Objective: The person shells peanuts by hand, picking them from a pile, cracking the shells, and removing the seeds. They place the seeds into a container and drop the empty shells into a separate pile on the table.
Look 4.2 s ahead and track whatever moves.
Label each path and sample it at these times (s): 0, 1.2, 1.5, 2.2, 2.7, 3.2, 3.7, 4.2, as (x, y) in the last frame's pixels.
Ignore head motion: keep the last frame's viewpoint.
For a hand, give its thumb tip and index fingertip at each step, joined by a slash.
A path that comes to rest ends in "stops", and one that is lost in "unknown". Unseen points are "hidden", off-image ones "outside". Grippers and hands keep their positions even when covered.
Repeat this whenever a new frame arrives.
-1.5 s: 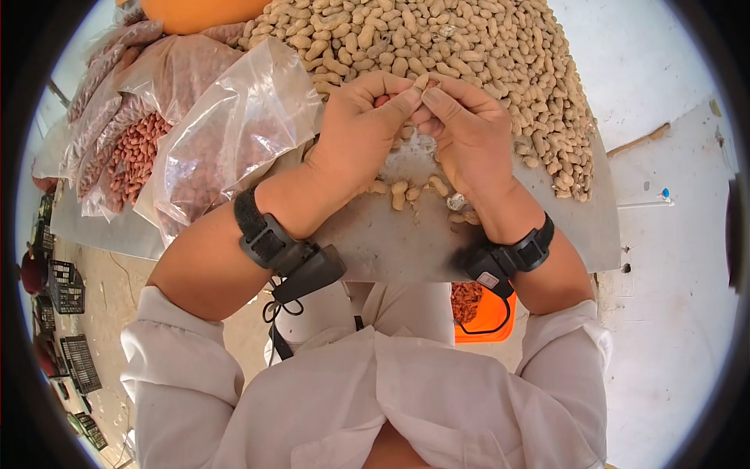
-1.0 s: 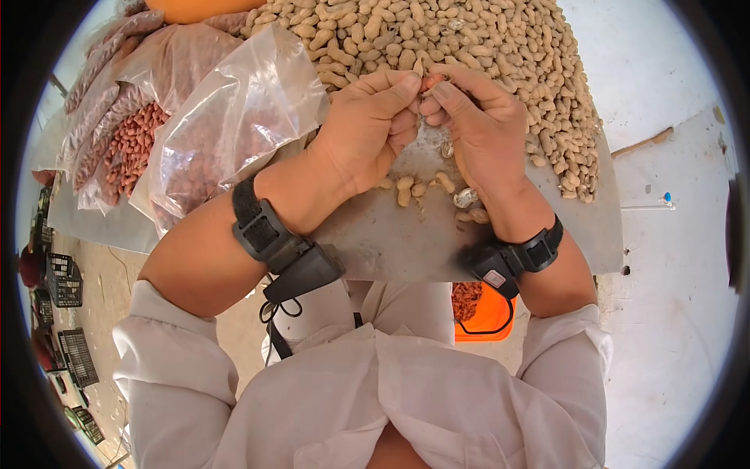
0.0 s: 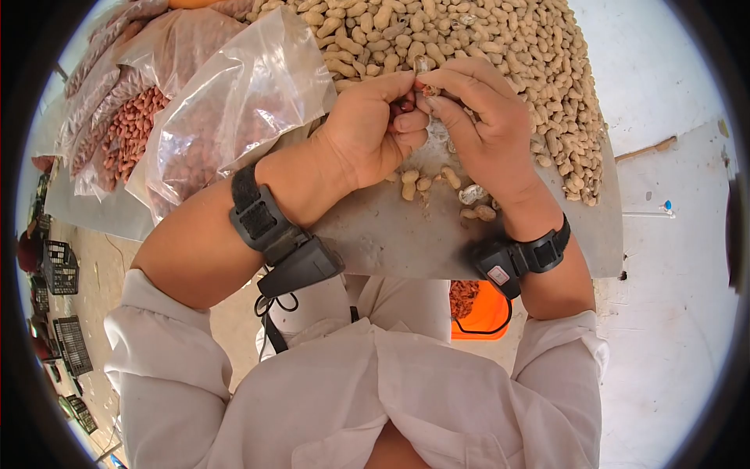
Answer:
handful of red peanut kernels: (402, 107) (397, 92) (395, 88) hidden hidden hidden hidden (396, 84)
tan peanut pod: (427, 87) (445, 89) (449, 85) (498, 115) hidden hidden hidden hidden
plump peanut pod: (409, 184) (409, 184) (409, 184) (409, 184) (409, 184) (409, 185) (421, 158) (445, 96)
left hand: (409, 75)/(414, 89) (413, 64)/(436, 71) (440, 88)/(442, 81) (404, 56)/(423, 58) (398, 50)/(417, 52) (395, 40)/(408, 62) (411, 60)/(425, 65) (438, 84)/(442, 72)
right hand: (439, 102)/(433, 82) (461, 86)/(455, 70) (449, 99)/(445, 76) (506, 120)/(491, 100) (509, 130)/(501, 123) (421, 191)/(414, 175) (434, 151)/(428, 142) (460, 91)/(452, 86)

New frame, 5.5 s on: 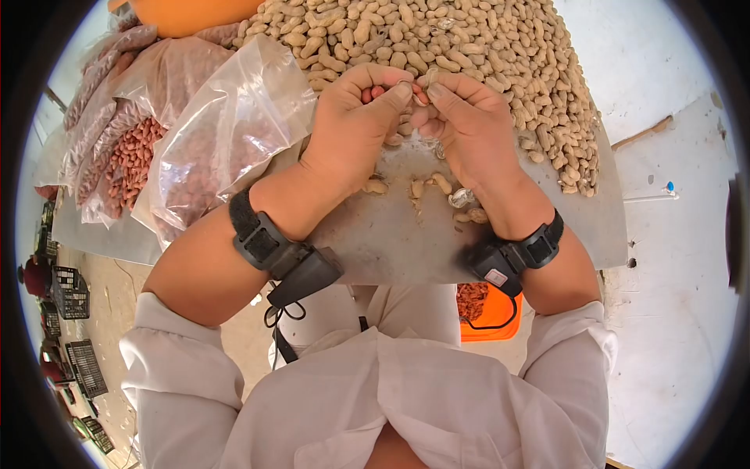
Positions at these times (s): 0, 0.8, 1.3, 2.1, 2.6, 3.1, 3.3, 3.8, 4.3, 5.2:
handful of red peanut kernels: (373, 94) (390, 116) (378, 108) (373, 106) (373, 104) stops
plump peanut pod: (422, 91) (414, 90) (463, 133) hidden hidden hidden hidden hidden hidden hidden
small peanut pod: (417, 188) (417, 188) (417, 188) (417, 188) (417, 188) (428, 108) (428, 92) (422, 94) (420, 94) (416, 91)
single red peanut kernel: (420, 96) (423, 127) (424, 146) (418, 141) (376, 105) hidden hidden hidden hidden hidden
left hand: (404, 85)/(408, 83) (399, 86)/(406, 101) (389, 81)/(408, 90) (375, 75)/(403, 87) (382, 73)/(401, 86) (402, 91)/(415, 93) (415, 95)/(423, 89) (416, 97)/(416, 93) (416, 100)/(419, 92) (411, 92)/(415, 89)
right hand: (437, 85)/(420, 85) (429, 102)/(424, 88) (477, 128)/(467, 124) (432, 139)/(427, 130) (435, 178)/(430, 161) (438, 108)/(432, 98) (437, 98)/(432, 85) (433, 99)/(426, 88) (429, 101)/(422, 94) (431, 92)/(416, 83)

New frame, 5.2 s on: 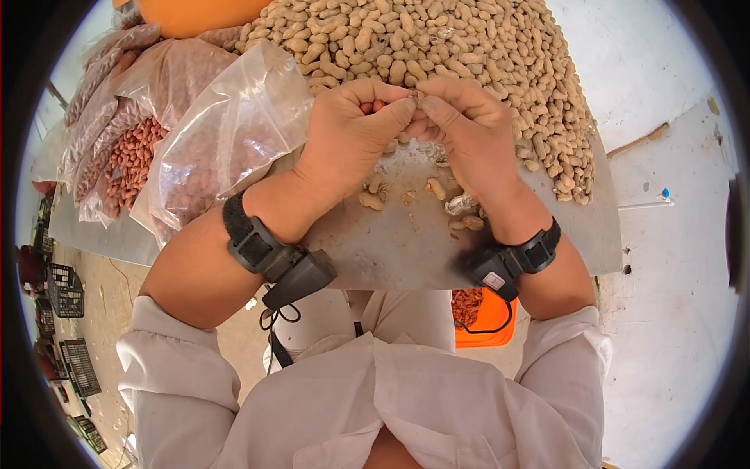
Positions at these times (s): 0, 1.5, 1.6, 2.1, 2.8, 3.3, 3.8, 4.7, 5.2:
handful of red peanut kernels: (371, 107) (385, 129) (387, 130) hidden hidden (378, 113) (382, 116) hidden hidden
short brown peanut pod: (375, 183) (375, 183) (375, 183) (375, 183) (416, 107) (420, 105) (421, 109) (418, 100) (428, 98)
left hand: (411, 101)/(415, 98) (394, 101)/(403, 119) (397, 102)/(407, 122) (364, 64)/(375, 80) (396, 91)/(402, 99) (417, 111)/(416, 108) (411, 119)/(409, 115) (403, 93)/(413, 97) (406, 90)/(418, 98)
right hand: (430, 102)/(416, 92) (426, 116)/(418, 109) (429, 118)/(421, 109) (431, 159)/(416, 151) (425, 113)/(419, 102) (430, 116)/(429, 111) (429, 119)/(426, 116) (435, 101)/(432, 91) (431, 106)/(434, 91)

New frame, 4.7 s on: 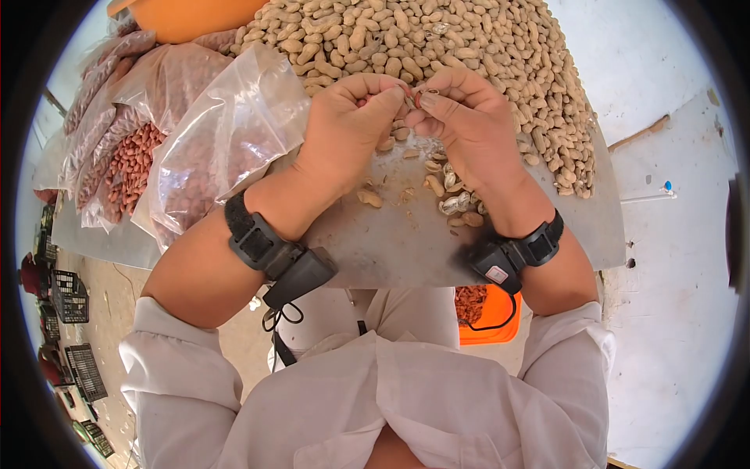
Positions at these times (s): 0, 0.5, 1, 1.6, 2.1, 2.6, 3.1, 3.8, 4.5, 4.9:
handful of red peanut kernels: hidden hidden (381, 120) (384, 125) (387, 135) (365, 115) (355, 101) (377, 110) (377, 115) (377, 118)
short brown peanut pod: (412, 96) (422, 94) (400, 99) (401, 104) (412, 114) (396, 187) stops
curved peanut pod: (369, 198) (369, 198) (369, 198) (369, 198) (369, 198) (369, 198) (367, 192) (415, 104) (405, 87) (398, 89)
left hand: (396, 90)/(407, 94) (399, 87)/(413, 94) (389, 88)/(394, 109) (394, 94)/(393, 115) (402, 108)/(409, 120) (377, 82)/(398, 90) (359, 68)/(383, 75) (416, 112)/(418, 102) (398, 95)/(412, 110) (384, 83)/(393, 103)
right hand: (429, 97)/(426, 87) (426, 102)/(429, 87) (425, 107)/(418, 97) (421, 111)/(420, 103) (423, 118)/(419, 110) (441, 161)/(435, 152) (380, 202)/(367, 189) (424, 102)/(419, 102) (425, 96)/(412, 88) (421, 103)/(413, 88)

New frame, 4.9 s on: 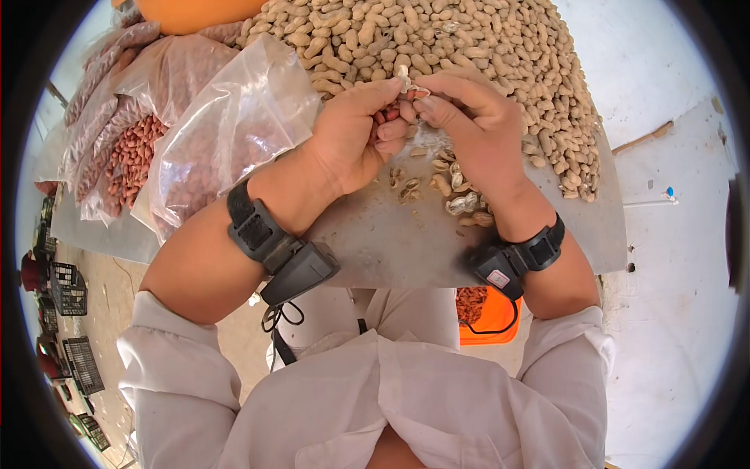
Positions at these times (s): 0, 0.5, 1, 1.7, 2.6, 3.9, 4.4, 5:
handful of red peanut kernels: (387, 115) (390, 126) hidden hidden hidden (388, 118) (383, 119) (370, 102)
curved peanut pod: (409, 86) (419, 108) (425, 166) (425, 166) (425, 166) (425, 166) (425, 166) hidden
tan peanut pod: hidden hidden (391, 141) (389, 151) (424, 92) (415, 94) (428, 99) hidden
left hand: (395, 79)/(404, 100) (404, 90)/(414, 114) (381, 70)/(391, 73) unknown
right hand: (432, 101)/(424, 85) (431, 110)/(419, 100) (443, 145)/(434, 137) (404, 155)/(391, 148) (439, 97)/(429, 85) (429, 108)/(421, 89) (438, 111)/(429, 93) (413, 138)/(407, 132)

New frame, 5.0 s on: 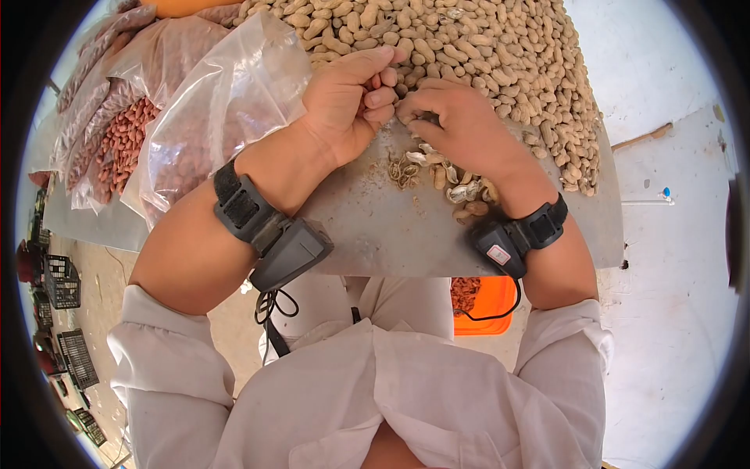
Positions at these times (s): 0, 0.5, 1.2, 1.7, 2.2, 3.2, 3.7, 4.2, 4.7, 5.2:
handful of red peanut kernels: (373, 83) hidden hidden hidden (396, 98) (376, 86) (378, 83) (383, 86) (379, 83) hidden
small peanut pod: (408, 116) (430, 82) (425, 82) (425, 79) (417, 73) hidden hidden hidden hidden hidden
tan peanut pod: hidden hidden hidden hidden hidden (406, 110) (429, 76) (428, 82) (431, 77) (431, 76)
left hand: (387, 50)/(403, 56) (426, 79)/(431, 84) (420, 83)/(431, 77) (419, 83)/(431, 81) (406, 67)/(415, 80) (385, 50)/(403, 60) (424, 81)/(429, 77) (422, 83)/(427, 83) (420, 78)/(433, 79) (413, 68)/(428, 76)
right hand: (415, 122)/(409, 116) (438, 89)/(440, 77) (436, 87)/(427, 76) (439, 80)/(430, 76) (434, 85)/(429, 71) (420, 111)/(412, 102) (437, 80)/(433, 67) (439, 93)/(435, 80) (445, 75)/(435, 66) (444, 82)/(443, 75)

